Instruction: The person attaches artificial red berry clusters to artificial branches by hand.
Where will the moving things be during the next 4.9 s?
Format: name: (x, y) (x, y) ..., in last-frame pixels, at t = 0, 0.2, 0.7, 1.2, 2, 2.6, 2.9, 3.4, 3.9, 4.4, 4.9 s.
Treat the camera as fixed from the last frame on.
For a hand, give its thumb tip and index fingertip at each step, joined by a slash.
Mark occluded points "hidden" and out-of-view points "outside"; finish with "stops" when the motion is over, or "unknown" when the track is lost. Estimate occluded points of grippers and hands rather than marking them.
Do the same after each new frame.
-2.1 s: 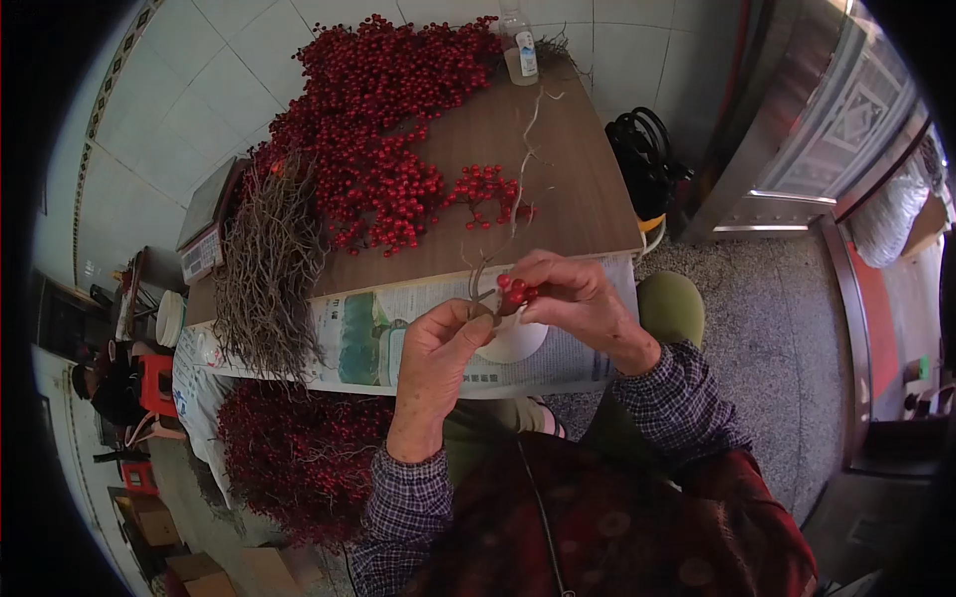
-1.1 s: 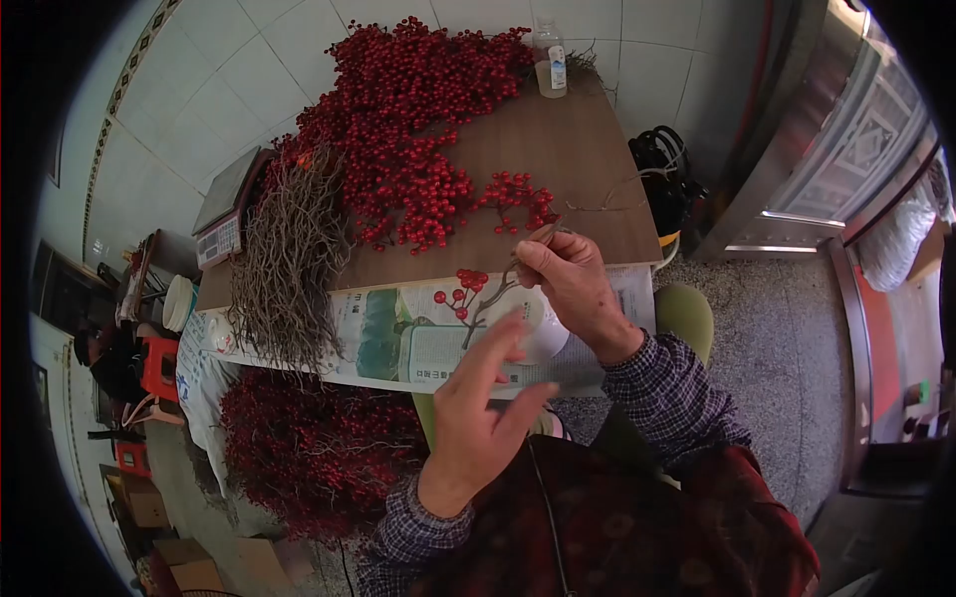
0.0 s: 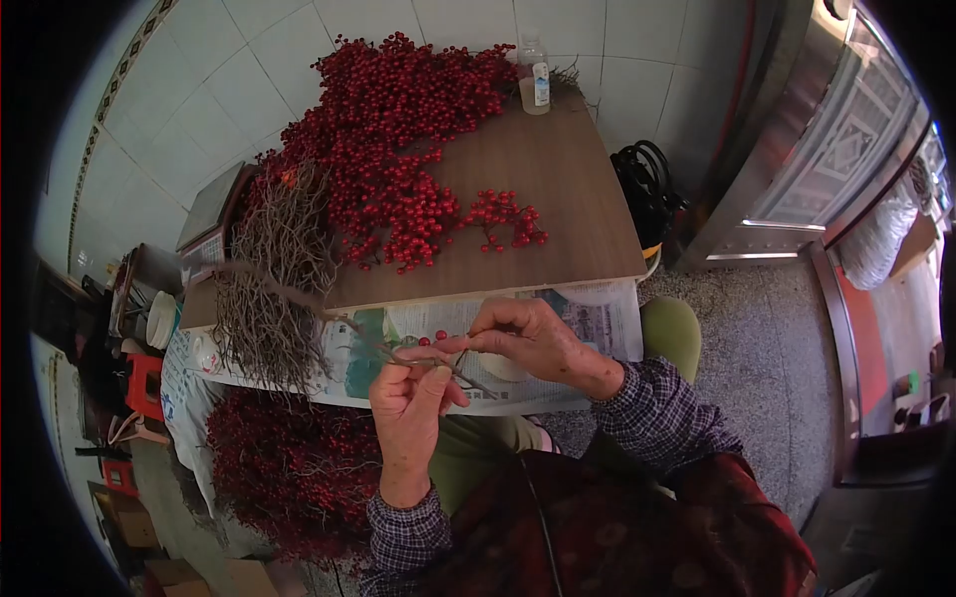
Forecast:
bare brown artificial branch: (336, 318) (354, 271) (377, 249) (470, 187) (427, 174) (402, 177) (395, 173) (444, 172) (495, 222) (540, 282) (553, 289)
red berry cluster: (439, 342) (448, 346) (425, 347) (448, 308) (482, 252) (467, 266) (471, 262) (464, 275) (457, 288) (451, 299) (477, 281)
red berry cluster: hidden hidden (519, 220) (496, 214) (498, 221) (505, 187) (501, 199) (515, 260) (532, 255) (560, 300) (560, 307)
left hand: (442, 364)/(444, 355) (443, 366)/(446, 358) (419, 360)/(422, 357) (471, 254)/(475, 253) (463, 245)/(460, 258) (435, 258)/(438, 262) (439, 262)/(443, 266) (483, 282)/(490, 284) (460, 301)/(466, 295) (494, 326)/(490, 321) (507, 324)/(501, 324)
right hand: (473, 342)/(475, 343) (474, 350)/(470, 350) (527, 221)/(527, 210) (508, 246)/(504, 236) (502, 252)/(496, 225) (525, 211)/(526, 198) (512, 224)/(512, 183) (496, 288)/(483, 262) (515, 267)/(509, 263) (549, 319)/(536, 305) (562, 321)/(557, 307)

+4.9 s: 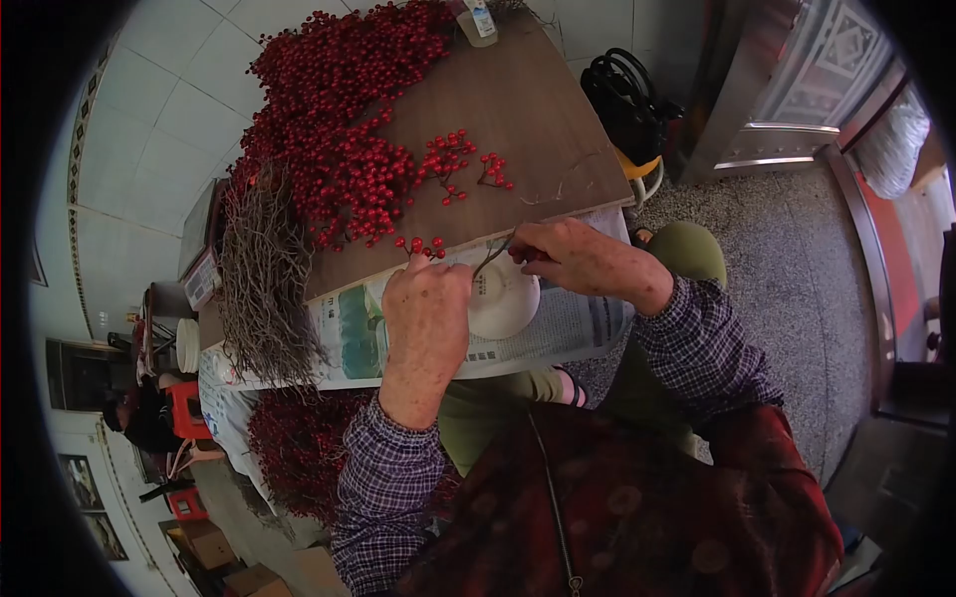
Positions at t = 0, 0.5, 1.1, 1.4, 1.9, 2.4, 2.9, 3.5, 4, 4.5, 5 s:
bare brown artificial branch: (511, 236) (508, 232) (456, 186) (468, 188) (479, 204) (483, 208) (480, 209) (487, 212) (496, 214) (508, 208) (475, 240)
red berry cluster: (420, 246) (410, 243) (396, 278) (383, 289) (376, 290) (378, 290) (380, 290) (380, 290) (386, 288) (389, 284) (367, 338)
red berry cluster: (526, 254) (535, 257) (488, 253) (480, 261) (482, 263) (484, 263) (487, 262) (486, 262) (488, 263) (488, 266) (436, 344)
left hand: (463, 286)/(456, 287) (450, 285)/(448, 281) (430, 299)/(433, 285) (425, 308)/(418, 294) (428, 310)/(417, 296) (434, 309)/(423, 296) (434, 307)/(425, 297) (437, 310)/(428, 304) (439, 308)/(431, 300) (443, 305)/(437, 295) (405, 356)/(400, 341)
right hand: (530, 269)/(523, 254) (534, 273)/(525, 257) (467, 276)/(462, 264) (457, 278)/(457, 274) (458, 285)/(458, 275) (461, 284)/(458, 279) (465, 280)/(459, 275) (465, 285)/(460, 274) (467, 285)/(462, 273) (465, 288)/(461, 275) (506, 224)/(477, 203)

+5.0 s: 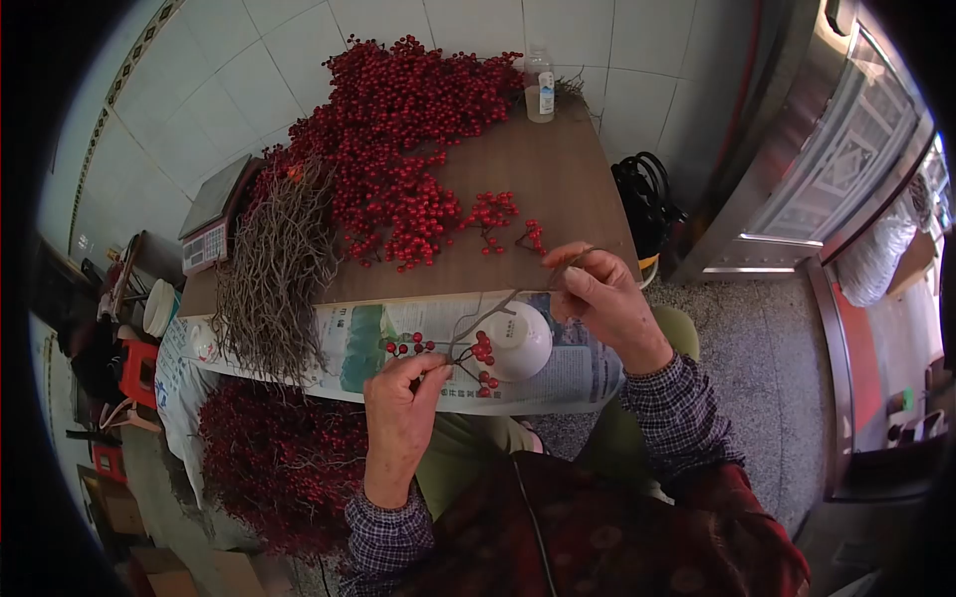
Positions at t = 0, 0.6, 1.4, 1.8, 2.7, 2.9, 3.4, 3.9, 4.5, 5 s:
bare brown artificial branch: (538, 284) (437, 358) (436, 409) (359, 405) (306, 420) (315, 412) (382, 352) (475, 311) (495, 304) (470, 294)
red berry cluster: (409, 346) (355, 462) hidden hidden hidden hidden (440, 453) (474, 412) (466, 401) (501, 397)
red berry cluster: (482, 363) (376, 396) (394, 490) (360, 497) (358, 490) (361, 483) (398, 409) hidden hidden (461, 364)
red berry cluster: (532, 236) (532, 236) (532, 236) (532, 236) (532, 236) (532, 236) (550, 243) (615, 268) (615, 278) (580, 296)
left hand: (442, 371)/(440, 357) (344, 399)/(337, 370) (425, 436)/(440, 435) (361, 424)/(359, 418) (324, 442)/(321, 433) (330, 429)/(332, 422) (393, 371)/(395, 363) (483, 324)/(481, 325) (494, 321)/(483, 319) (480, 309)/(477, 315)
right hand: (572, 276)/(547, 255) (467, 353)/(447, 349) (462, 418)/(421, 409) (427, 302)/(421, 270) (440, 352)/(440, 338) (505, 252)/(498, 226) (535, 248)/(540, 238) (613, 262)/(608, 263) (608, 279)/(606, 272) (566, 304)/(567, 285)

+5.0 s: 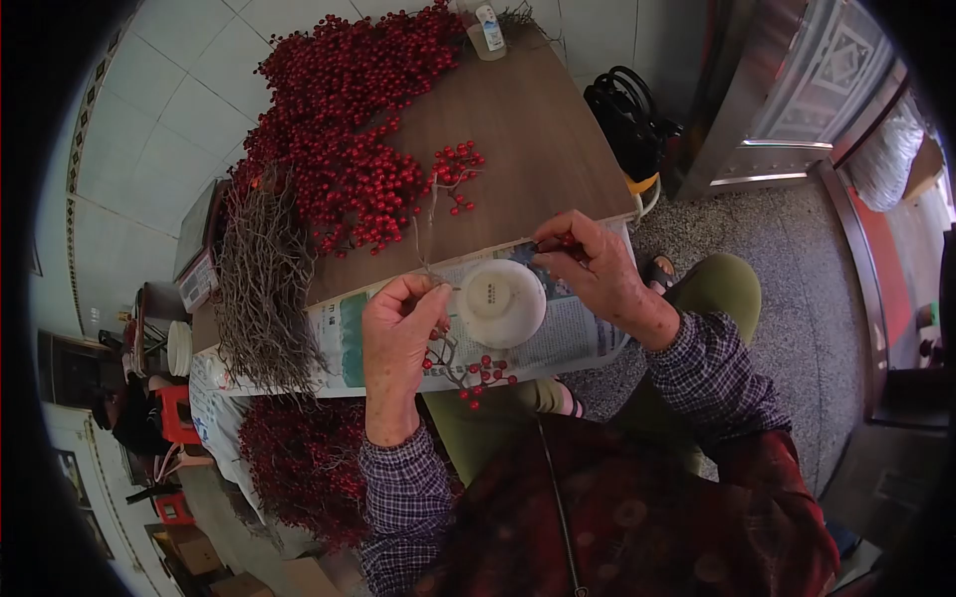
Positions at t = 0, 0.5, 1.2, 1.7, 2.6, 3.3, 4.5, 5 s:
bare brown artificial branch: (427, 272) (438, 277) (457, 291) (463, 292) (478, 298) (471, 309) (409, 390) (369, 412)
red berry cluster: (484, 379) (479, 369) (535, 405) (531, 396) (520, 388) (515, 399) (417, 478) (420, 456)
red berry cluster: (433, 351) (455, 353) (492, 355) (492, 359) hidden hidden hidden hidden
red berry cluster: (559, 245) (558, 255) (546, 305) (544, 304) (541, 304) (534, 313) (434, 436) hidden
left hand: (441, 286)/(440, 292) (451, 295)/(449, 298) (478, 318)/(480, 322) (484, 316)/(484, 322) (490, 323)/(492, 327) (482, 332)/(485, 338) (431, 412)/(436, 402) (384, 417)/(389, 413)
right hand: (541, 258)/(537, 236) (536, 276)/(534, 261) (519, 330)/(518, 320) (518, 329)/(516, 320) (518, 331)/(517, 326) (512, 346)/(503, 332) (428, 383)/(419, 360) (446, 222)/(446, 198)

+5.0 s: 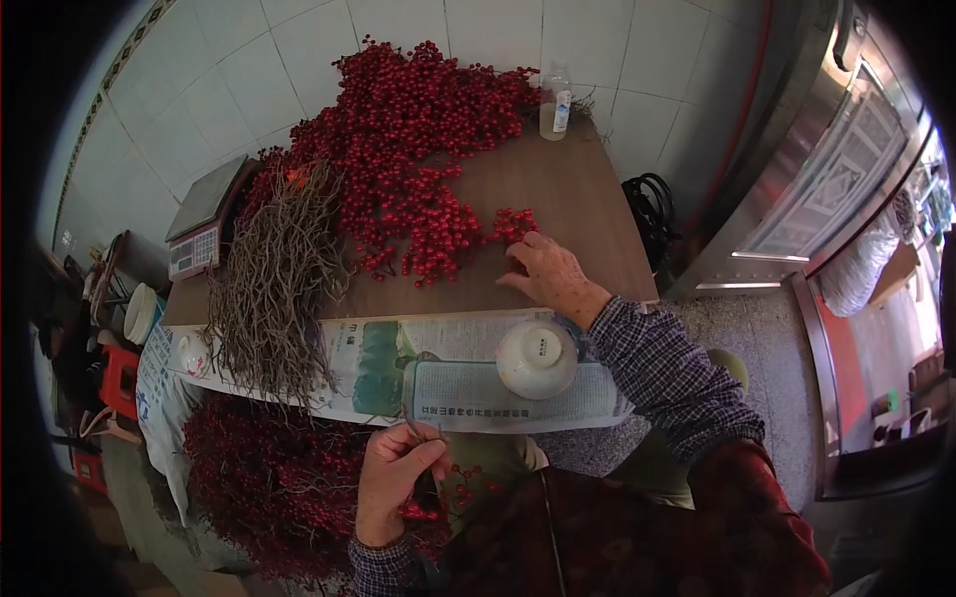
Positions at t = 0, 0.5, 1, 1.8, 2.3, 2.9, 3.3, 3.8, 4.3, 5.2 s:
bare brown artificial branch: (418, 436) (428, 430) (481, 387) (443, 409) (444, 409) (464, 395) (482, 401) (481, 402) (483, 396) (488, 385)
red berry cluster: (469, 485) (479, 477) (504, 457) hidden hidden hidden hidden hidden hidden (529, 453)
red berry cluster: hidden (429, 503) (473, 475) (440, 494) (442, 491) (474, 479) (481, 485) (483, 488) (486, 485) (492, 479)
red berry cluster: (515, 227) (571, 251) (584, 260) (592, 271) (588, 263) (583, 262) (584, 267) (585, 272) stops
left hand: (436, 443)/(441, 440) (443, 436)/(448, 432) (495, 400)/(499, 398) (462, 423)/(467, 423) (461, 422)/(466, 424) (485, 410)/(488, 412) (497, 415)/(501, 417) (496, 417)/(501, 421) unknown
right hand: (508, 275)/(512, 253) (577, 285)/(579, 266) (599, 287)/(586, 267) (582, 285)/(585, 242) (585, 278)/(588, 253) (592, 280)/(598, 249) (591, 285)/(590, 252) (598, 288)/(601, 259) (600, 287)/(600, 259) (599, 283)/(605, 268)

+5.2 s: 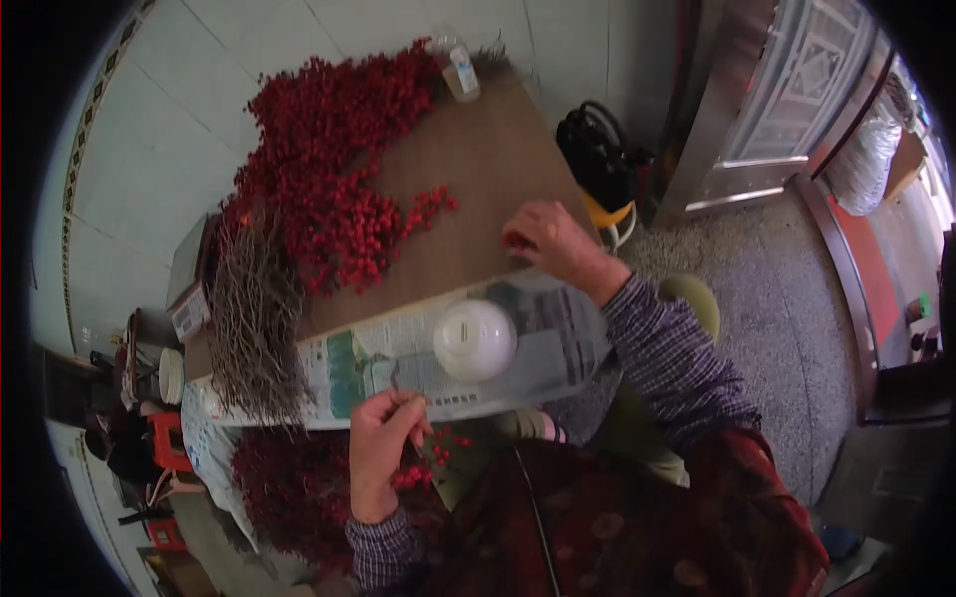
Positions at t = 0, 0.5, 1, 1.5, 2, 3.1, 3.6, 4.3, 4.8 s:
bare brown artificial branch: (396, 388) (417, 336) (449, 319) (453, 312) (436, 342) (445, 342) (447, 342) (451, 335) (401, 374)
red berry cluster: (448, 448) (385, 416) (325, 380) (319, 366) (328, 398) (471, 388) (473, 388) (477, 381) (462, 408)
red berry cluster: (412, 476) (423, 419) (413, 387) (415, 377) (407, 410) (451, 425) (456, 426) (470, 423) (436, 450)
red berry cluster: (518, 239) (519, 222) (549, 207) (550, 206) (528, 235) (486, 298) (486, 300) (490, 292) (417, 320)
left hand: (417, 398)/(425, 401) (436, 346)/(436, 354) (446, 335)/(435, 337) (446, 325)/(439, 322) (438, 352)/(430, 358) (470, 346)/(474, 351) (474, 345)/(478, 351) (480, 333)/(483, 338) (414, 356)/(440, 360)
right hand: (516, 248)/(515, 232) (525, 233)/(524, 222) (551, 219)/(553, 210) (552, 220)/(554, 210) (535, 248)/(539, 240) (490, 321)/(487, 324) (493, 321)/(491, 325) (491, 310)/(488, 319) (510, 272)/(480, 251)

